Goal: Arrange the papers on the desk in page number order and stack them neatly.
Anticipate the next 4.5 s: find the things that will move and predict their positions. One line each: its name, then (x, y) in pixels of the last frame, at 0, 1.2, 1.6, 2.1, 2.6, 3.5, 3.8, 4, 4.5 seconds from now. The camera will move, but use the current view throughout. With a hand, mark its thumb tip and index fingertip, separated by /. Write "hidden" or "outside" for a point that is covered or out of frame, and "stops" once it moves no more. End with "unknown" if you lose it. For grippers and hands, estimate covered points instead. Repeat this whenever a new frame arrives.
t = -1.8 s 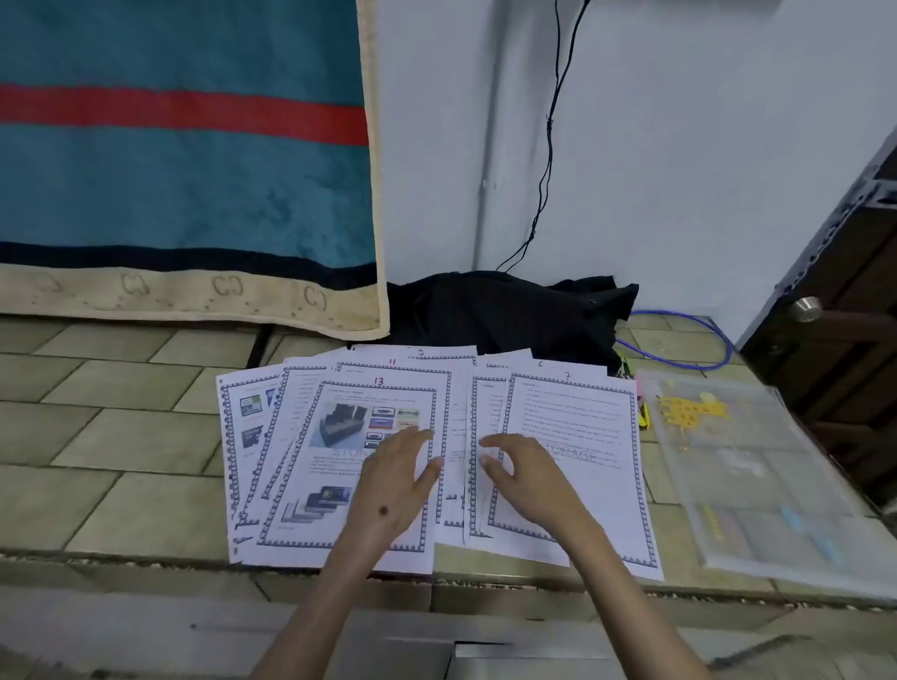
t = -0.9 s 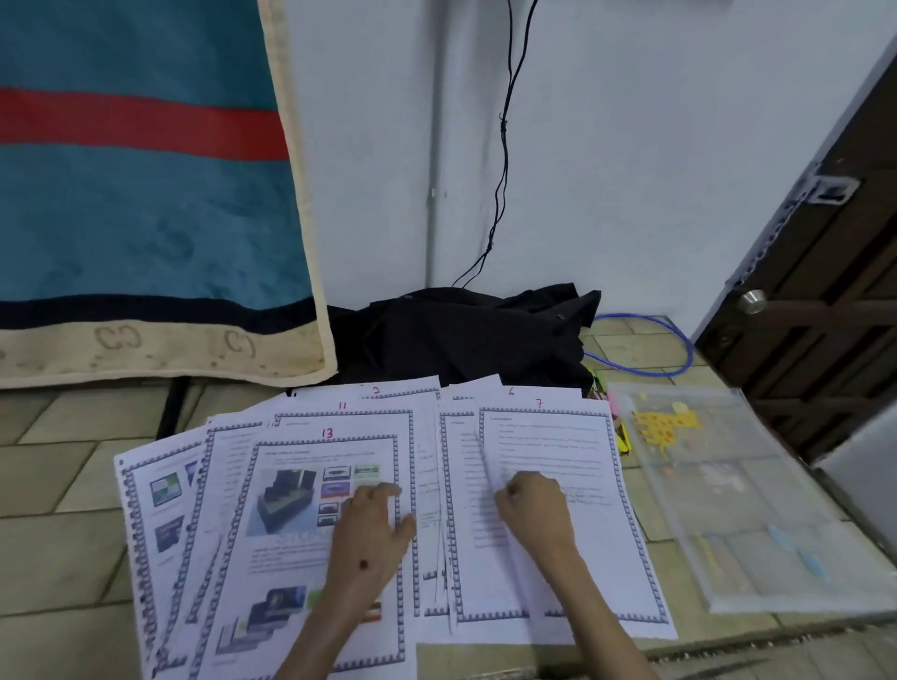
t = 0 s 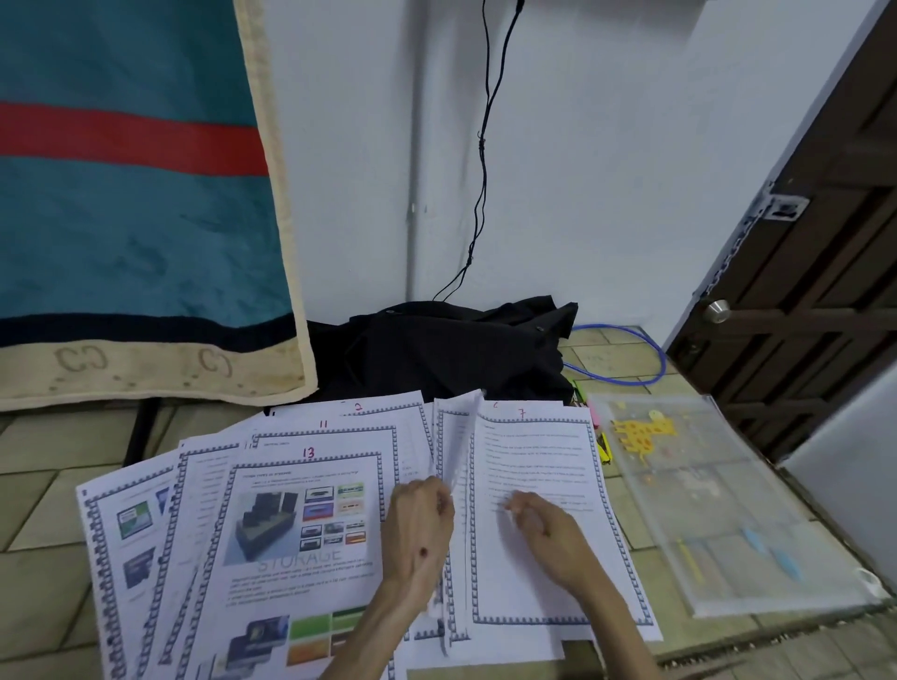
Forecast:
page 1, bordered text sheet: hidden (461, 533) (466, 535) (473, 537) (500, 526) (506, 532) (507, 533) (526, 532) (551, 525)
page 13, sheet with colourful pictures: (292, 568) (301, 579) (295, 568) (294, 570) (306, 578) (312, 525) (323, 544) (323, 548) (328, 552)
page 11, bordered text sheet: (336, 433) (318, 431) (318, 425) (307, 427) (329, 428) (309, 390) (309, 404) (307, 406) (313, 413)
page 9, sheet with hard drive picture: hidden hidden hidden hidden hidden hidden (200, 437) (191, 456) (201, 461)
page 7, bordered text sheet: (547, 516) (493, 425) stops
left hand: (443, 492)/(448, 491) (275, 514)/(214, 504) (232, 505)/(221, 509) (223, 513)/(225, 510) (254, 487)/(239, 500) (225, 444)/(227, 439) (238, 468)/(194, 461) (219, 471)/(209, 469) (230, 478)/(218, 487)
right hand: (513, 506)/(498, 508) (506, 489)/(515, 473) (510, 484)/(512, 482) (516, 502)/(514, 489) (548, 478)/(549, 475) (557, 492)/(537, 473) (539, 494)/(541, 470) (563, 496)/(563, 470) (373, 513)/(385, 486)

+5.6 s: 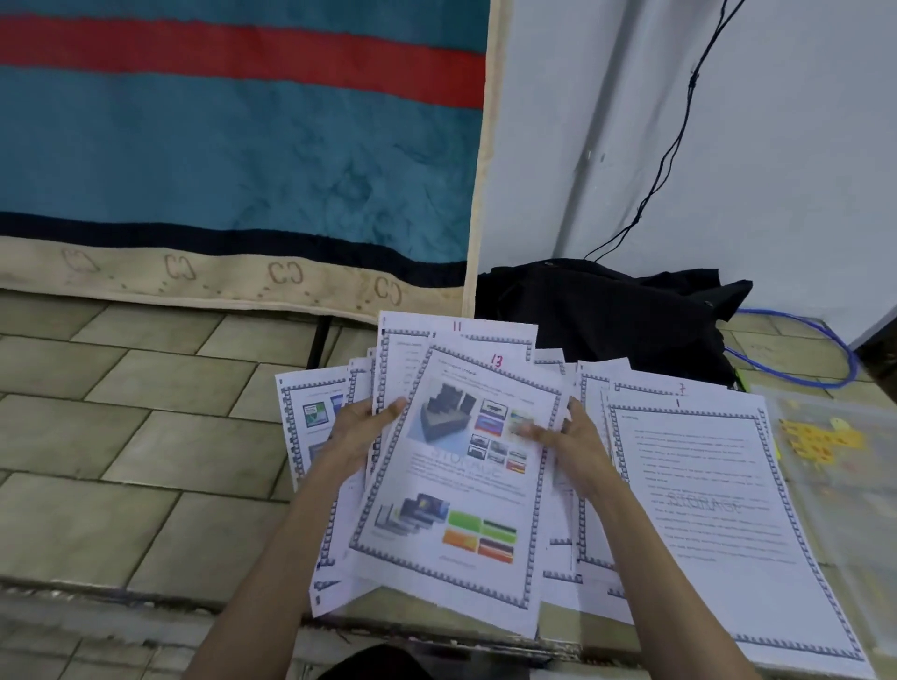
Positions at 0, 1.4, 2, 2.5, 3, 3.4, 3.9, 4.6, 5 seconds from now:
page 1, bordered text sheet: (719, 519) (719, 519) (719, 519) (719, 519) (719, 519) (719, 519) (719, 519) (719, 519) (737, 534)
page 2, bordered text sheet: (549, 367) (549, 367) (549, 367) (543, 391) (548, 384) (574, 371) (575, 383) (582, 368) (551, 428)
page 13, sheet with colourful pictures: (460, 480) (490, 515) (482, 492) (481, 578) stops
page 11, bordered text sheet: (455, 341) (405, 487) (453, 362) (412, 377) stops
page 9, sheet with hard drive picture: (378, 379) (431, 390) (368, 438) stops
left hand: (404, 408)/(402, 403) (382, 391)/(350, 396) (426, 382)/(404, 357) (474, 438)/(450, 391) (469, 438)/(437, 390) (472, 438)/(454, 389) (471, 439)/(455, 397) (437, 337)/(460, 377) (487, 408)/(488, 389)
right hand: (520, 427)/(534, 405) (540, 433)/(539, 431) (530, 411)/(528, 399) (547, 372)/(546, 368) (578, 331)/(579, 334) (633, 331)/(628, 329) (579, 389)/(585, 381) (600, 371)/(603, 363) (684, 448)/(720, 427)

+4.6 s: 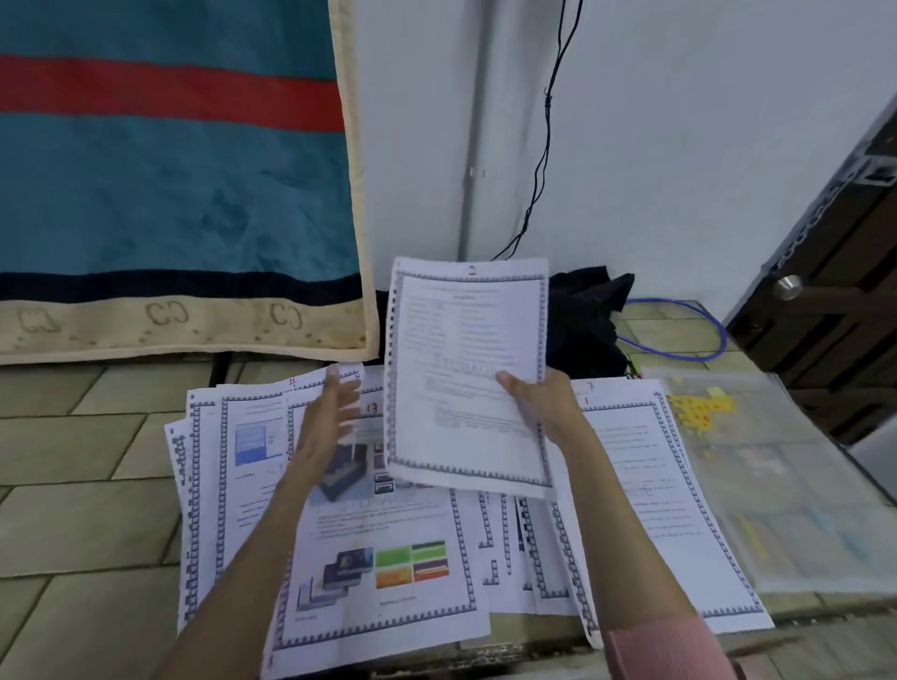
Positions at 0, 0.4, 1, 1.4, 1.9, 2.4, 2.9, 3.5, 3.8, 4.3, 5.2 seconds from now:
page 1, bordered text sheet: (659, 491) (627, 511) (618, 497) (612, 473) (549, 432) (463, 431) (415, 399) (611, 462) (616, 462) (623, 462) (635, 477)
page 2, bordered text sheet: (467, 376) (448, 437) (454, 449) (449, 453) (415, 466) (370, 469) (339, 369) (580, 567) (586, 568) (605, 566) (588, 583)
page 7, bordered text sheet: (600, 386) (600, 386) (600, 386) (600, 386) (600, 386) (600, 386) (600, 386) (600, 386) (531, 439) (500, 460) (491, 462)
page 6, bordered text sheet: hidden hidden hidden hidden hidden hidden hidden hidden hidden (433, 451) (415, 469)
left hand: (334, 362)/(370, 397) (401, 425)/(403, 406) (407, 433)/(409, 413) (404, 435)/(409, 418) (376, 425)/(384, 426) (351, 404)/(381, 416) (373, 397)/(380, 381) (491, 432)/(487, 417) (515, 419)/(515, 422) (451, 408)/(430, 393) (428, 409)/(415, 406)
right hand: (500, 374)/(504, 366) (586, 436)/(616, 412) (602, 475)/(681, 448) (672, 449)/(666, 448) (605, 380)/(602, 399) (515, 405)/(512, 422) (475, 397)/(485, 393) (662, 475)/(664, 469) (663, 474)/(663, 471) (665, 472)/(688, 453) (469, 408)/(470, 354)

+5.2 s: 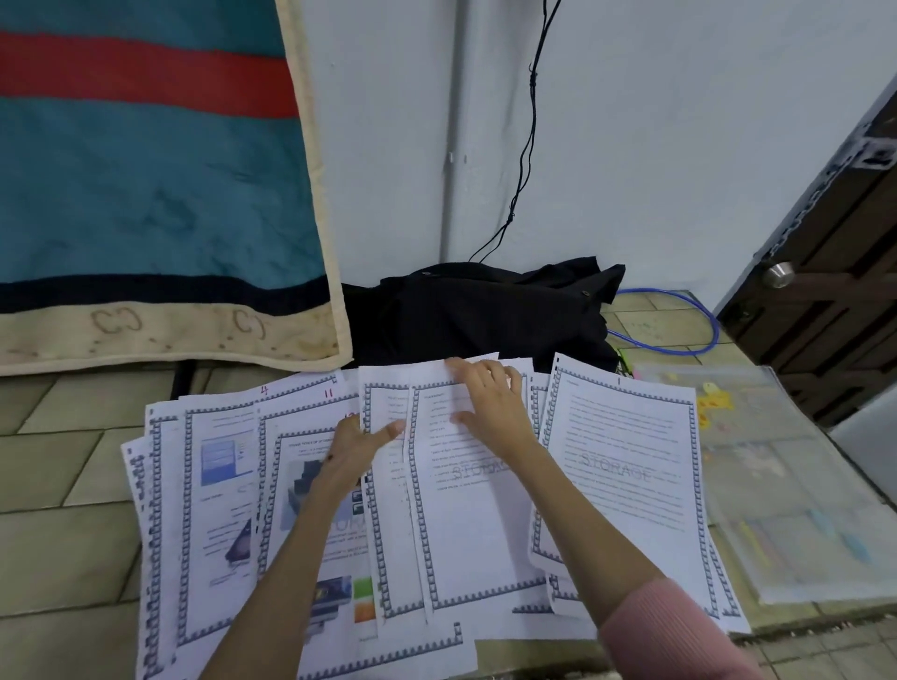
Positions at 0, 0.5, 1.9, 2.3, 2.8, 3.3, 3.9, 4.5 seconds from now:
page 13, sheet with colourful pictures: (343, 561) (343, 561) (343, 561) (312, 563) (316, 586) (290, 579) (317, 606) (320, 633)
page 11, bordered text sheet: (301, 412) (301, 412) (301, 412) (301, 412) (277, 534) (282, 424) (323, 510) (328, 510)
page 7, bordered text sheet: (474, 484) (477, 497) (454, 527) (466, 501) stops
page 6, bordered text sheet: (390, 498) (390, 502) (359, 442) stops
left hand: (408, 419)/(395, 414) (413, 434)/(406, 419) (320, 467)/(248, 432) (293, 429)/(262, 426) (248, 453)/(254, 469) (254, 484)/(272, 485) (208, 463)/(182, 452) (156, 482)/(146, 467)
right hand: (452, 415)/(451, 357) (468, 397)/(455, 373) (431, 410)/(425, 358) (384, 461)/(405, 427) (312, 488)/(322, 502) (286, 524)/(314, 502) (332, 499)/(331, 501) (333, 479)/(334, 490)

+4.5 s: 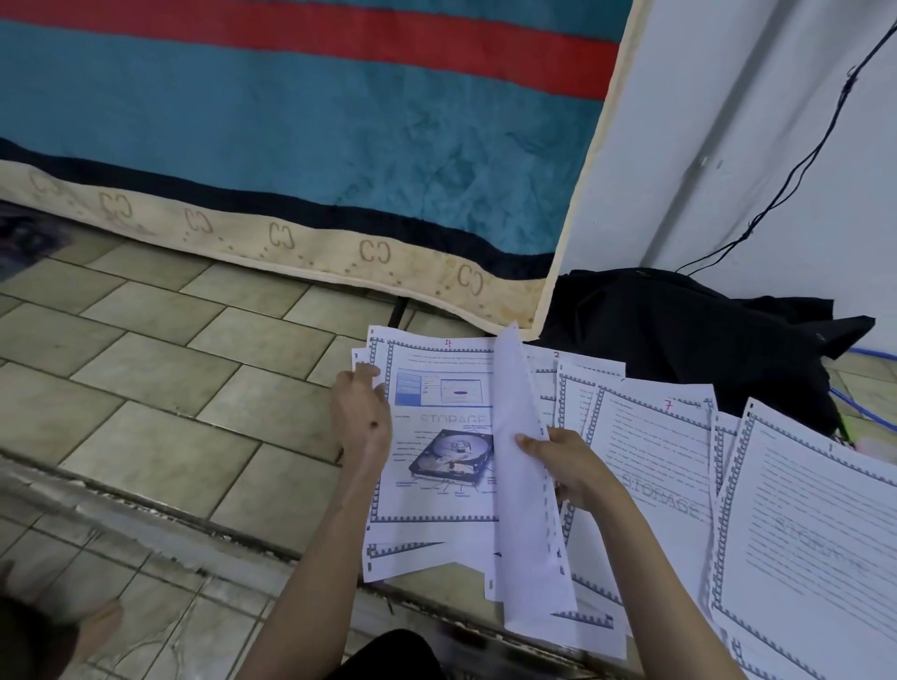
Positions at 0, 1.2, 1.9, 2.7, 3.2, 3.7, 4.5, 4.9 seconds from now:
page 3, bordered text sheet: (583, 361) (583, 361) (583, 361) (583, 361) (583, 361) (583, 361) (583, 361) (558, 361)
page 13, sheet with colourful pictures: (540, 547) (534, 601) (526, 599) (540, 597) (535, 600) (507, 499) stops
page 11, bordered text sheet: (523, 456) (504, 595) (504, 594) (505, 594) (505, 595) (501, 366) (524, 366) (524, 366)
page 9, sheet with hard drive picture: (442, 435) (519, 446) (529, 446) (524, 442) (497, 400) (462, 345) (486, 389) (486, 389)
page 5, bordered text sheet: (376, 351) (376, 351) (415, 430) (421, 433) (505, 419) (400, 322) (367, 402) (367, 402)
left hand: (375, 386)/(369, 372) (387, 399)/(372, 394) (389, 396)/(378, 413) (375, 393)/(375, 401) (537, 398)/(536, 384) (435, 333)/(411, 325) (458, 374)/(423, 364) (467, 370)/(445, 376)
right hand: (516, 433)/(518, 443) (522, 428)/(526, 446) (519, 423)/(531, 442) (518, 425)/(530, 443) (532, 449)/(533, 460) (483, 462)/(479, 443) (552, 426)/(550, 402) (603, 364)/(591, 356)

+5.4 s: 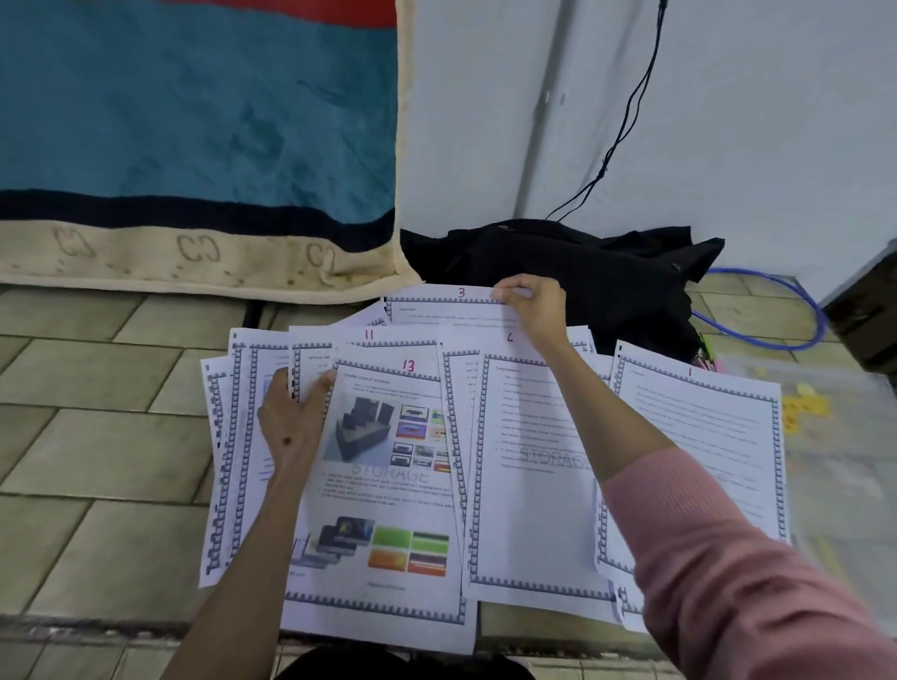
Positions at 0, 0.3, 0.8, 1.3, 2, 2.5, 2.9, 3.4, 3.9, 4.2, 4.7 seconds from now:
page 1, bordered text sheet: (708, 442) (708, 442) (708, 442) (708, 442) (708, 442) (708, 442) (686, 483) (744, 493) (646, 487) (695, 466) (543, 446)
page 2, bordered text sheet: (629, 603) (629, 603) (629, 603) (629, 603) (629, 603) (629, 603) (629, 603) (684, 665) outside outside (529, 363)
page 3, bordered text sheet: (455, 311) (477, 301) (488, 295) (486, 295) (545, 173) (488, 458) (477, 464) (484, 465) (477, 464) (478, 464) (421, 462)
left hand: (328, 369)/(310, 379) (331, 369)/(307, 373) (332, 371)/(313, 379) (337, 369)/(306, 369) (336, 382)/(312, 376) (438, 365)/(453, 366) (437, 402)/(431, 384) (447, 403)/(439, 384) (444, 402)/(434, 387) (435, 400)/(434, 390) (417, 355)/(427, 380)
right hand: (493, 294)/(492, 293) (542, 272)/(536, 253) (547, 323)/(555, 318) (543, 313)/(542, 305) (703, 79)/(708, 78) (571, 373)/(560, 385) (707, 495)/(799, 519) (838, 514)/(832, 515) (681, 490)/(751, 483) (779, 441)/(779, 438) (612, 431)/(605, 421)

